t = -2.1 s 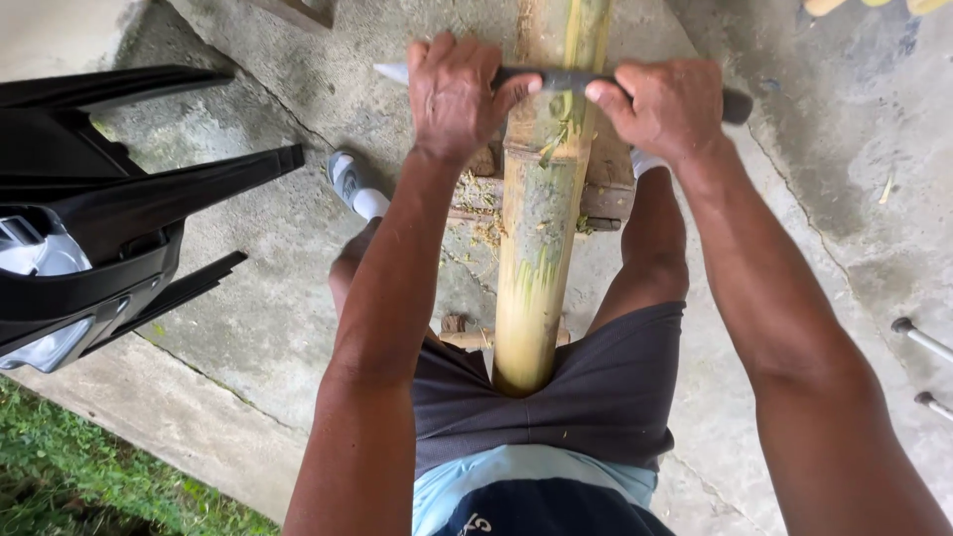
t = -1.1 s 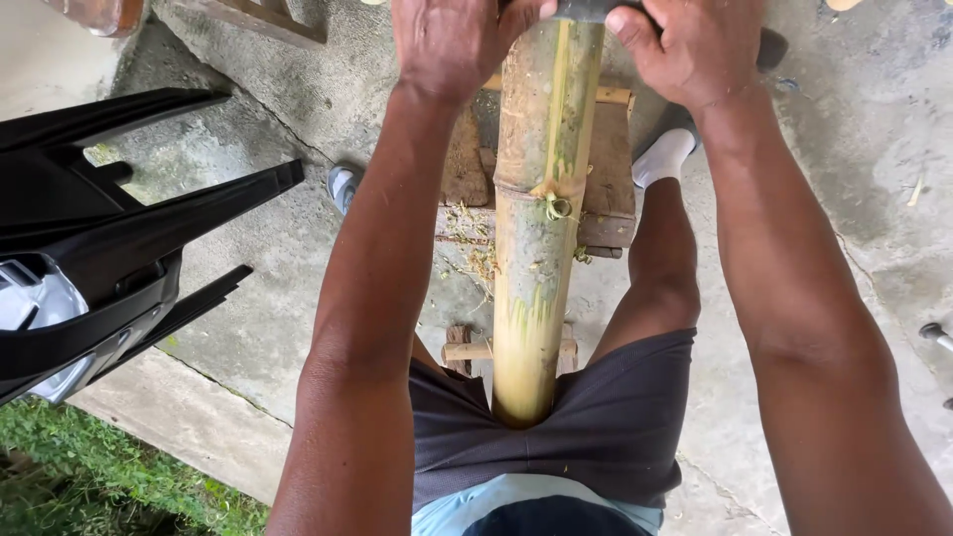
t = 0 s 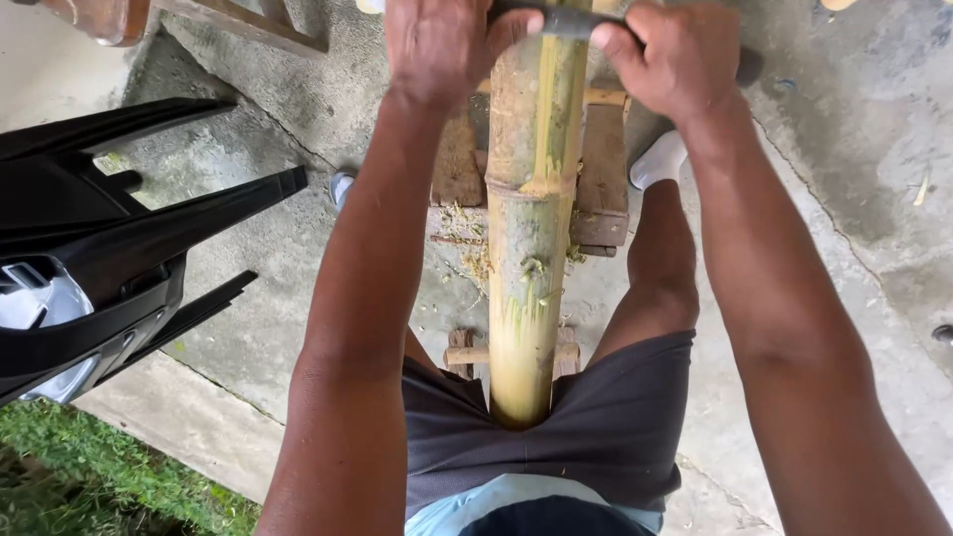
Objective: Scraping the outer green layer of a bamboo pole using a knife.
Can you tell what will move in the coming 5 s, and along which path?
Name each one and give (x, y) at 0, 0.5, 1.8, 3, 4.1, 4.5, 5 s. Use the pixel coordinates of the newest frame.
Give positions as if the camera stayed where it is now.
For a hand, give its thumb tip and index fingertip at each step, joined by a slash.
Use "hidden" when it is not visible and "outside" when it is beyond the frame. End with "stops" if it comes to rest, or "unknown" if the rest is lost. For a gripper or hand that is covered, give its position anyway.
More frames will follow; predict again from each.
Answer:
long knife with dark handle: (566, 21) (561, 112) (555, 46) (549, 79) (560, 66) (557, 242) (556, 42)
left hand: (542, 19)/(488, 16) (537, 111)/(482, 106) (539, 55)/(494, 22) (538, 86)/(472, 80) (546, 65)/(493, 50) (554, 253)/(501, 249) unknown
right hand: (601, 41)/(648, 60) (585, 121)/(635, 140) (589, 62)/(640, 80) (587, 93)/(637, 112) (593, 83)/(639, 100) (590, 251)/(626, 262) (590, 71)/(633, 85)

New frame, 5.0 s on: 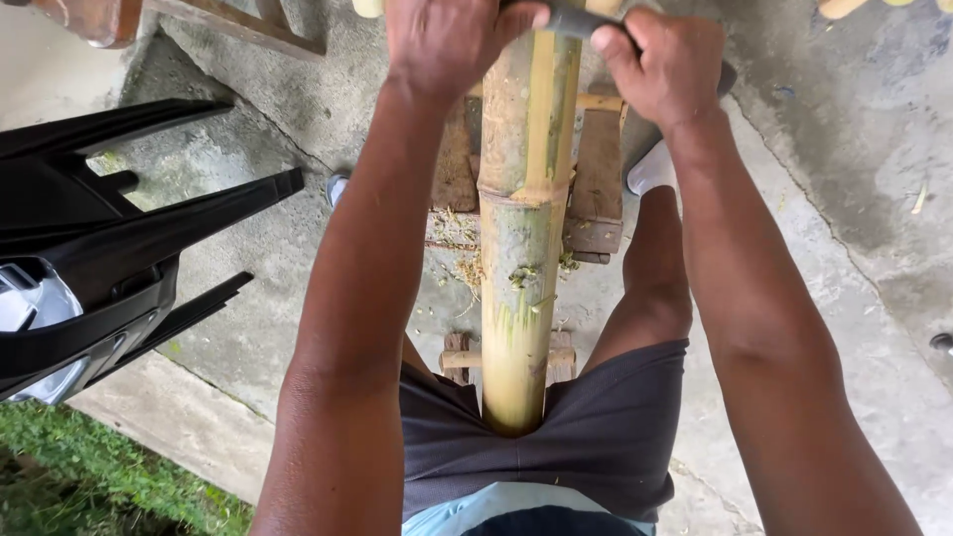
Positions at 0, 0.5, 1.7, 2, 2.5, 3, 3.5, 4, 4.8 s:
long knife with dark handle: (557, 15) (558, 49) (577, 59) (553, 231) (547, 207) (540, 180) (548, 107) (559, 31) (574, 7)
right hand: (591, 45)/(634, 60) (599, 71)/(638, 88) (609, 89)/(637, 108) (590, 237)/(623, 248) unknown

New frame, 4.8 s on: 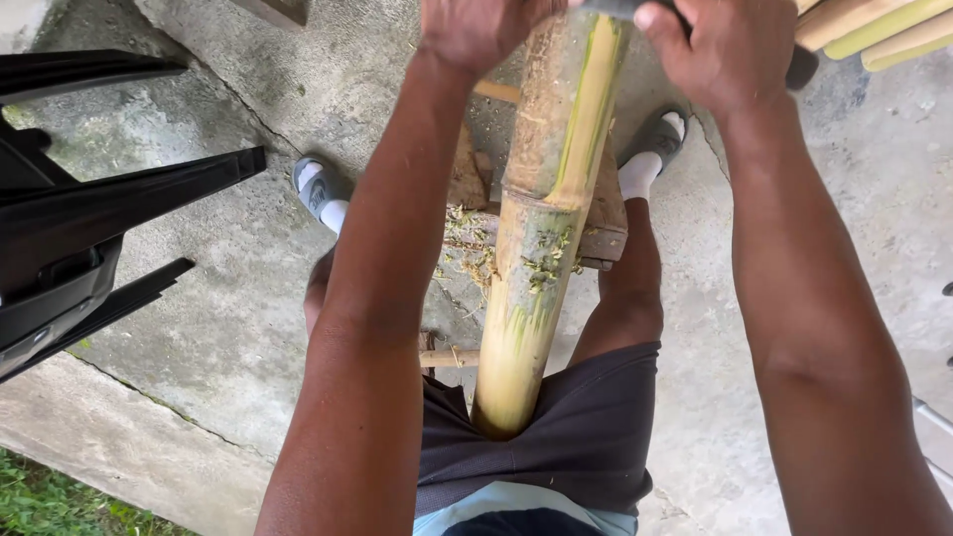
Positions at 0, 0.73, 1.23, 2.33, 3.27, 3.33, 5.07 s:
long knife with dark handle: (610, 6) (574, 174) (588, 65) (669, 44) (605, 23) (608, 30) (600, 45)
right hand: (653, 29)/(681, 33) (604, 179)/(646, 194) (630, 90)/(670, 99) (641, 54)/(650, 70) (644, 50)/(640, 59) (634, 62)/(641, 83) (616, 78)/(623, 95)

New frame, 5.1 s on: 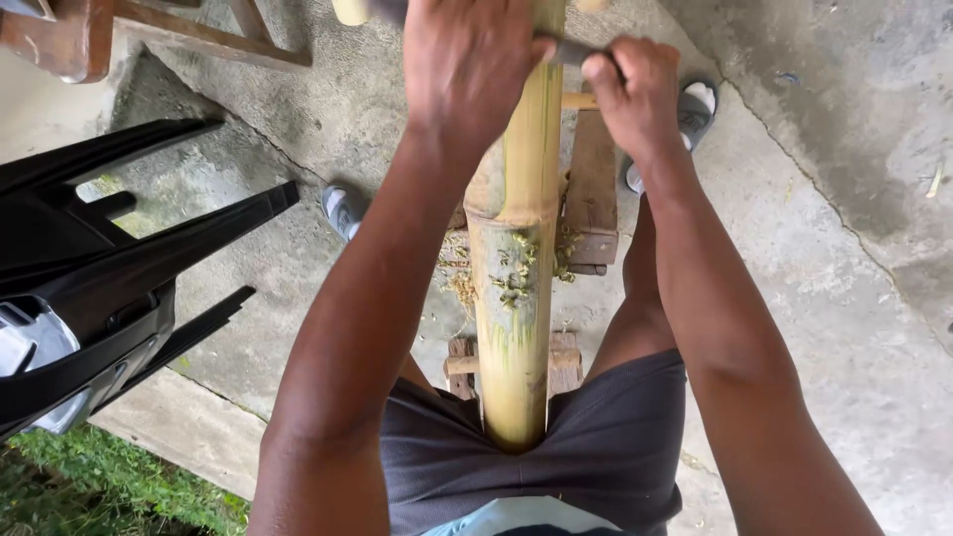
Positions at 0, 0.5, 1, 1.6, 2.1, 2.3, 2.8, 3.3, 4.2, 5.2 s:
long knife with dark handle: (554, 48) (548, 112) (547, 92) (541, 188) (542, 97) (536, 209) (550, 55) (540, 220) (550, 56) (560, 46)
left hand: (561, 36)/(519, 24) (550, 109)/(499, 107) (551, 88)/(494, 87) (540, 190)/(490, 202) (550, 98)/(484, 99) (540, 213)/(486, 217) (529, 65)/(491, 50) (528, 237)/(483, 210) (525, 72)/(476, 63) unknown
right hand: (586, 76)/(607, 86) (588, 129)/(601, 139) (591, 111)/(612, 120) (573, 191)/(600, 187) (596, 116)/(616, 115) (586, 209)/(619, 221) (591, 75)/(635, 87) (573, 228)/(614, 234) (594, 78)/(640, 79) (599, 76)/(628, 65)

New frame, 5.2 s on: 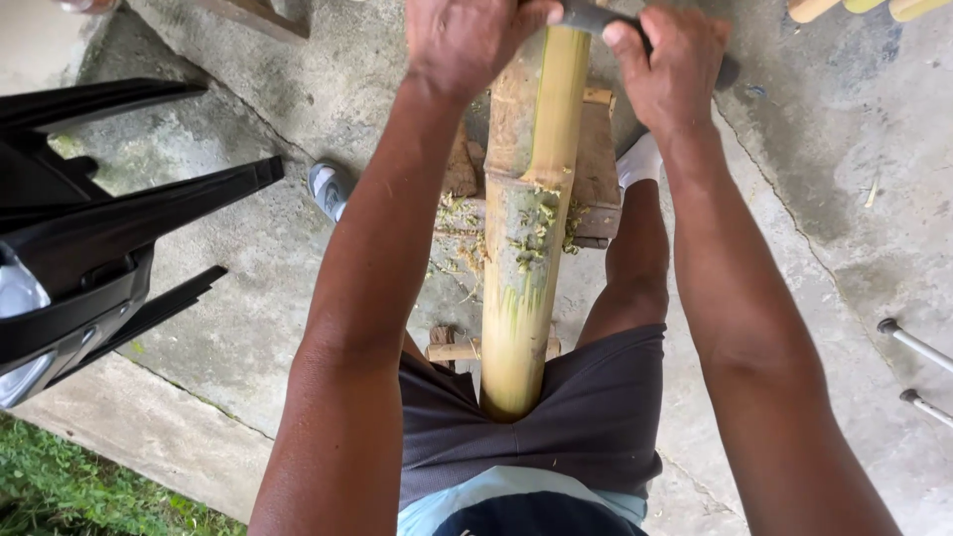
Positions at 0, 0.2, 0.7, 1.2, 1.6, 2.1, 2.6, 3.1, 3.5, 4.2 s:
long knife with dark handle: (573, 12) (559, 125) (537, 220) (535, 218) (536, 123) (540, 138) (540, 136) (541, 175) (541, 186) (544, 157)
right hand: (609, 38)/(630, 36) (590, 138)/(629, 160) (564, 225)/(599, 239) (564, 224)/(599, 235) (569, 145)/(610, 166) (576, 162)/(614, 186) (583, 167)/(616, 192) (583, 205)/(604, 224) (578, 212)/(591, 222) (578, 202)/(593, 214)

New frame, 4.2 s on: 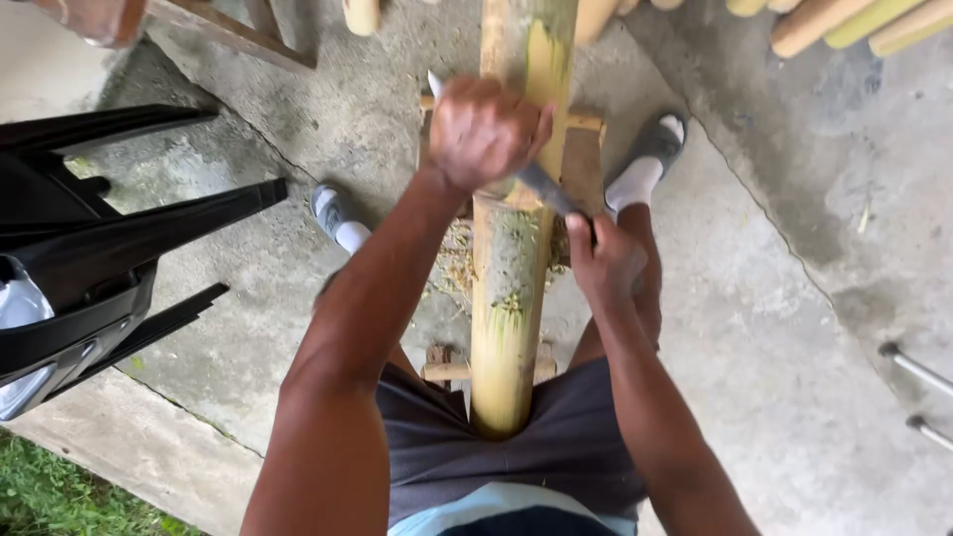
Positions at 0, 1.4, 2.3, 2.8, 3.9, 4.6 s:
long knife with dark handle: (536, 179) (536, 205) (532, 156) (529, 216) (544, 177) (537, 185)
left hand: (548, 108)/(509, 139) (541, 119)/(500, 148) (511, 94)/(480, 135) (495, 125)/(473, 156) (574, 97)/(521, 126) (568, 110)/(517, 134)
right hand: (570, 221)/(585, 233) (572, 227)/(588, 242) (572, 194)/(601, 221) (566, 224)/(591, 244) (567, 210)/(575, 221) (566, 227)/(575, 234)

